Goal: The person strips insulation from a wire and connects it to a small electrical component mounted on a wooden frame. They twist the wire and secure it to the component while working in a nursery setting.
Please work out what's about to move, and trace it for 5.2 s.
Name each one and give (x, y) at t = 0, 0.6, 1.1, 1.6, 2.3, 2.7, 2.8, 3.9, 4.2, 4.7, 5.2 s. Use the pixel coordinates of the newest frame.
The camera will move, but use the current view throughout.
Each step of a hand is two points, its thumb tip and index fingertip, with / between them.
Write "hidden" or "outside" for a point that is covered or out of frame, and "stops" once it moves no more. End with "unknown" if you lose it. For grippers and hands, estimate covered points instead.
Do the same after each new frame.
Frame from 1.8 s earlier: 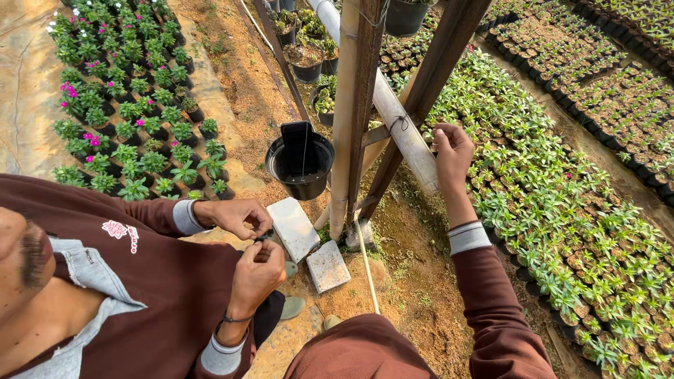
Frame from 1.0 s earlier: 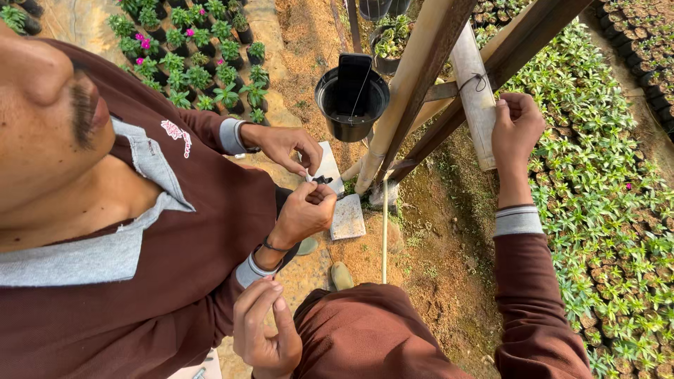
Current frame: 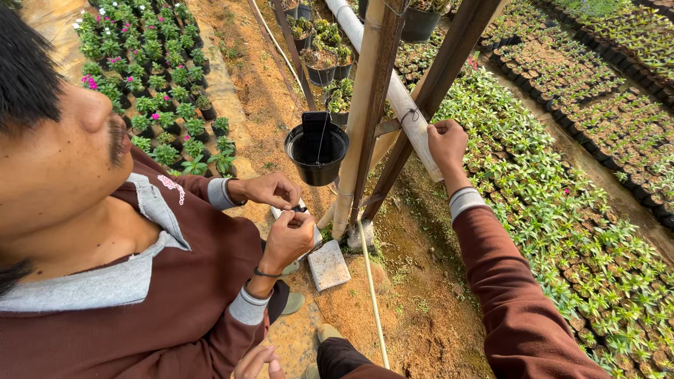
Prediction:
black insulating tape strip: hidden hidden hidden (325, 250) hidden hidden hidden (320, 242) (371, 150) outside outside
left hand: (276, 354)/(270, 345) (276, 340)/(271, 332) (286, 297)/(283, 291) (332, 244)/(334, 232) (308, 252)/(308, 243) (312, 248)/(312, 238) (311, 249)/(311, 239) (329, 234)/(329, 225) (433, 90)/(445, 79) outside outside
right hand: (431, 126)/(435, 128) (425, 131)/(429, 133) (413, 145)/(420, 137) outside outside outside outside outside outside outside outside

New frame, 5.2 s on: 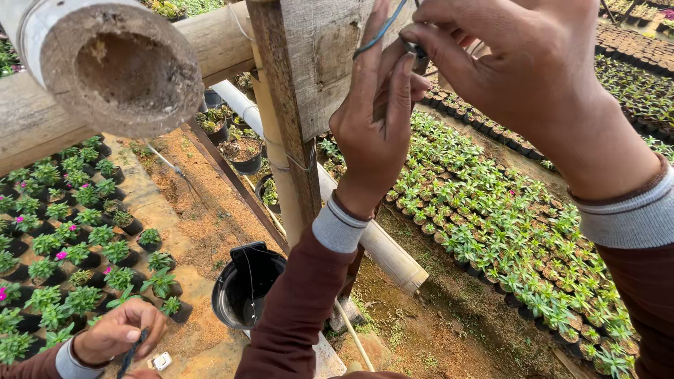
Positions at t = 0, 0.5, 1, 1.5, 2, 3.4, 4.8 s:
black insulating tape strip: (415, 49) (418, 44) (416, 58) (415, 67) (412, 76) (407, 54) (416, 63)
black electrical wire: (417, 5) (430, 13) (428, 2) (427, 13) (425, 15) hidden hidden
left hand: (404, 66)/(389, 25) (403, 46)/(395, 1) (403, 65)/(385, 35) (396, 84)/(369, 93) (393, 105)/(372, 118) (420, 60)/(403, 49) (404, 67)/(402, 42)
right hand: (436, 40)/(434, 31) (427, 66)/(443, 45) (433, 58)/(442, 46) (435, 56)/(452, 48) (436, 58)/(445, 55) (455, 75)/(464, 77) (449, 83)/(436, 65)

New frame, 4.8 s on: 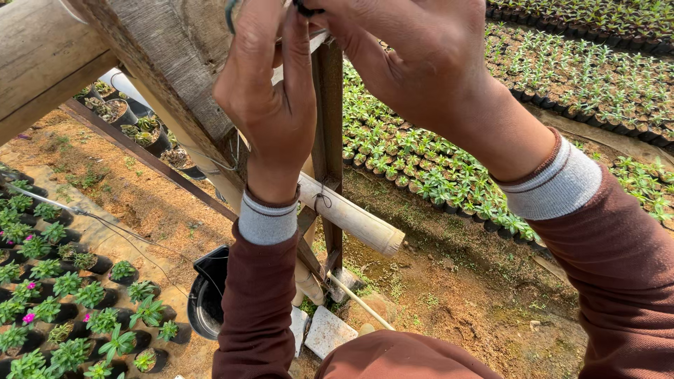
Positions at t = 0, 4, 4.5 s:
black insulating tape strip: (305, 7) outside outside
left hand: (296, 17)/outside (315, 14)/outside outside

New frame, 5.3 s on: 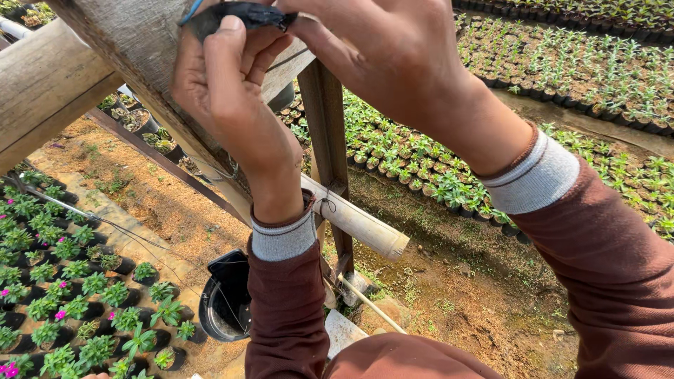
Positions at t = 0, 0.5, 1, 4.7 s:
black insulating tape strip: (240, 16) (296, 21) (278, 28) (298, 13)
left hand: (233, 34)/(241, 2) (259, 51)/(225, 18) (277, 36)/(260, 17) outside
right hand: (318, 36)/(309, 8) (343, 30)/(311, 14) (353, 29)/(320, 19) (346, 24)/(345, 1)

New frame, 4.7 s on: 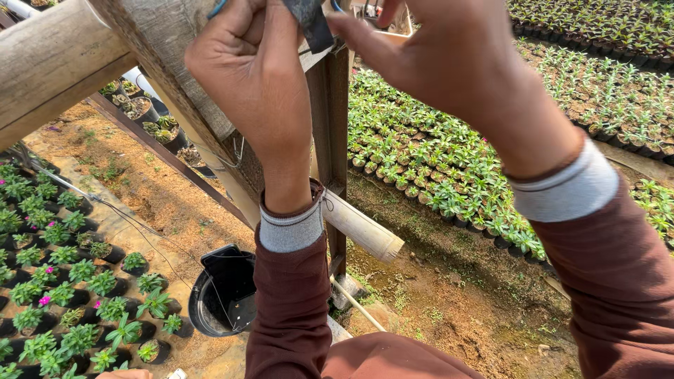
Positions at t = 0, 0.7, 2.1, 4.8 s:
black insulating tape strip: (311, 23) (274, 31) (374, 86) (270, 49)
left hand: outside (258, 35)/(288, 33) (382, 159)/(413, 175) (266, 23)/(285, 28)
right hand: (355, 35)/(354, 14) (340, 41)/(336, 12) (357, 34)/(357, 29) unknown

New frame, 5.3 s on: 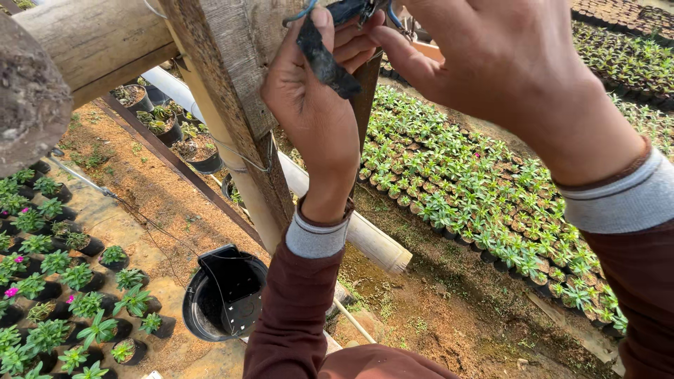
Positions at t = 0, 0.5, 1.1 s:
black insulating tape strip: (324, 55) (328, 87) (390, 73)
black electrical wire: (365, 13) (365, 27) (377, 8)
left hand: (319, 31)/(351, 21) (328, 86)/(359, 80) (382, 111)/(404, 115)

